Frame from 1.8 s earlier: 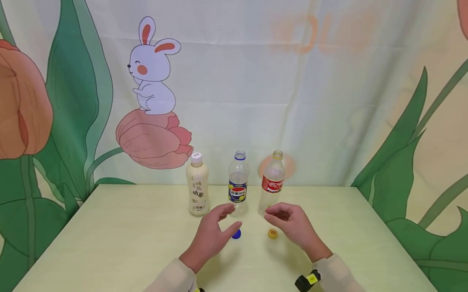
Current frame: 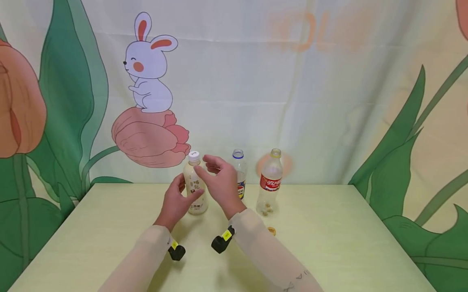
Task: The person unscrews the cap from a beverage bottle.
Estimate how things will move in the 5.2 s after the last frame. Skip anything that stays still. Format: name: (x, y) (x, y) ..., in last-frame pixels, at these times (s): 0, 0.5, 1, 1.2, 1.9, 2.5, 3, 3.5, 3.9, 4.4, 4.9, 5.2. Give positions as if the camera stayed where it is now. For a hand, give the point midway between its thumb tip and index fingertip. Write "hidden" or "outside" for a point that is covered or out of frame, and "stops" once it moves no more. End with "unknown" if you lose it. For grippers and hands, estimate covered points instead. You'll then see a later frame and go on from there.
cream milk tea bottle: (195, 187) (195, 186) (196, 186) (195, 186) (195, 186) (195, 186) (195, 187) (208, 197) (222, 206) (235, 213) (237, 214) (239, 215)
white bottle cap: (194, 155) (194, 154) (194, 154) (194, 155) (194, 154) (193, 154) (193, 156) (206, 163) (225, 170) (238, 176) (242, 177) (244, 177)
left hand: (194, 177) (197, 178) (197, 179) (197, 180) (197, 180) (198, 181) (199, 183) (211, 191) (223, 199) (235, 207) (238, 208) (240, 208)
right hand: (198, 160) (195, 152) (192, 152) (192, 152) (191, 153) (191, 154) (190, 154) (202, 163) (217, 169) (228, 176) (232, 177) (232, 178)

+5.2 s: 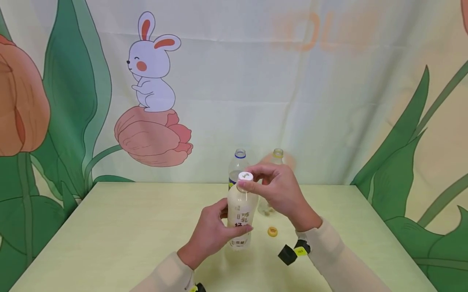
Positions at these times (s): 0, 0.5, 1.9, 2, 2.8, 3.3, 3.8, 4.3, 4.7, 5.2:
cream milk tea bottle: (241, 215) (241, 215) (240, 214) (240, 214) (240, 215) (240, 217) (241, 220) (242, 226) (240, 218) (240, 215)

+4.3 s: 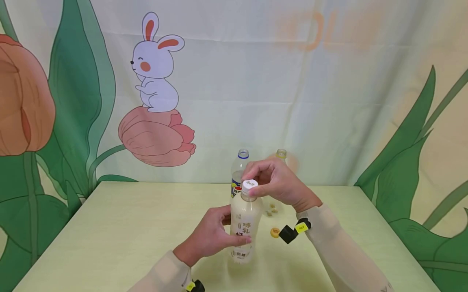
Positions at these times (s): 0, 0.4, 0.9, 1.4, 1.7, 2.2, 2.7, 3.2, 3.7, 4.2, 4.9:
cream milk tea bottle: (245, 226) (243, 218) (243, 216) (241, 214) (242, 216) (243, 218) (246, 222) (243, 215) stops
white bottle cap: (250, 185) (247, 178) (249, 175) (246, 175) (247, 175) (248, 177) (252, 180) (248, 174) stops
left hand: (245, 217) (244, 213) (244, 209) (243, 209) (243, 209) (244, 212) (246, 215) (245, 209) stops
right hand: (239, 184) (237, 177) (237, 176) (235, 175) (236, 177) (237, 177) (241, 180) (237, 174) stops

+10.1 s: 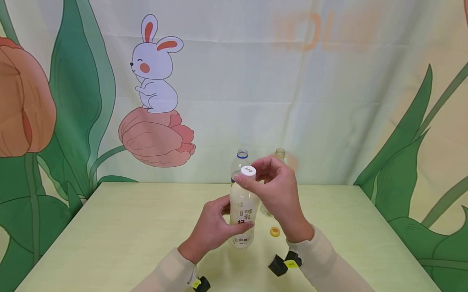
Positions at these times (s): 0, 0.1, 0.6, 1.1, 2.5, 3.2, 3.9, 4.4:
cream milk tea bottle: (244, 212) (244, 212) (243, 212) (238, 211) (207, 182) stops
white bottle cap: (248, 171) (249, 171) (248, 170) (248, 168) (212, 214) (200, 227) stops
left hand: (244, 205) (244, 205) (244, 205) (239, 204) (209, 178) (206, 178) unknown
right hand: (239, 170) (238, 170) (237, 167) (239, 165) (207, 208) (199, 221) stops

